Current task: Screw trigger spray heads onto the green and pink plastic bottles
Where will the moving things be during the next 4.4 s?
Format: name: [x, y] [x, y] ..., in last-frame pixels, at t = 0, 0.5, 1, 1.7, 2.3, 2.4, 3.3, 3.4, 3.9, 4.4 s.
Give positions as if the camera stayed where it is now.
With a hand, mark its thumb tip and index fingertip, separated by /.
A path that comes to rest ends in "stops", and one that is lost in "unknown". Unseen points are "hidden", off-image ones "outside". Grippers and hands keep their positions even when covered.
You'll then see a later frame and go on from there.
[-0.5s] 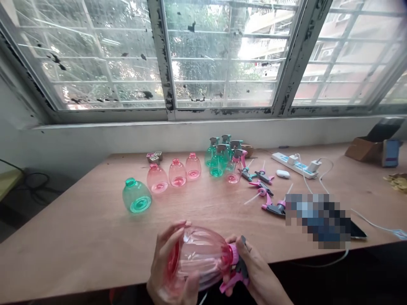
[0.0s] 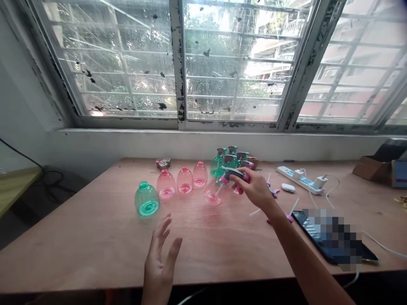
pink plastic bottle: [214, 192] [219, 187] [221, 185] stops
pink and grey trigger spray head: [233, 175] [227, 168] stops
green plastic bottle: [147, 200] [147, 200] [177, 217] [205, 229] [213, 226] [213, 226] [219, 222] [215, 225] [213, 235] [197, 246]
green and grey trigger spray head: [254, 184] [254, 184] [254, 184] [316, 224] [254, 232] [251, 233] [251, 239] [248, 242] [249, 247] [234, 266]
left hand: [176, 234]/[167, 217] [160, 207]/[133, 199] [187, 229]/[173, 222] [187, 227]/[191, 221] [199, 226]/[195, 216] [200, 227]/[194, 217] [212, 235]/[200, 219] [211, 235]/[198, 222] [206, 236]/[197, 226] [171, 229]/[185, 222]
right hand: [231, 176]/[231, 175] [227, 173]/[233, 161] [253, 185]/[253, 180] [325, 222]/[313, 223] [252, 231]/[248, 224] [243, 233]/[241, 223] [241, 235]/[238, 236] [238, 240]/[236, 238] [236, 249]/[235, 239] [230, 271]/[221, 256]

